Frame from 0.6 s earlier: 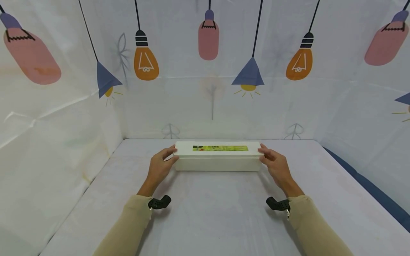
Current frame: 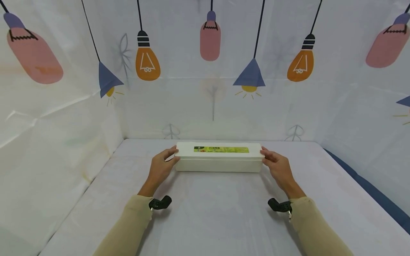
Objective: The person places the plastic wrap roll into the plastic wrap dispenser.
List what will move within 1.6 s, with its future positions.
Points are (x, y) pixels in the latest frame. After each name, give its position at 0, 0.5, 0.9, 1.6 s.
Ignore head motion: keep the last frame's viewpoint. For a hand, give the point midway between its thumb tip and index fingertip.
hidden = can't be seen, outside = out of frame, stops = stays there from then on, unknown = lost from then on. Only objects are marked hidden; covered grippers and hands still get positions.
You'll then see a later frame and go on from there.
left hand: (178, 155) (178, 154) (176, 155) (170, 159)
right hand: (264, 157) (265, 156) (266, 157) (274, 158)

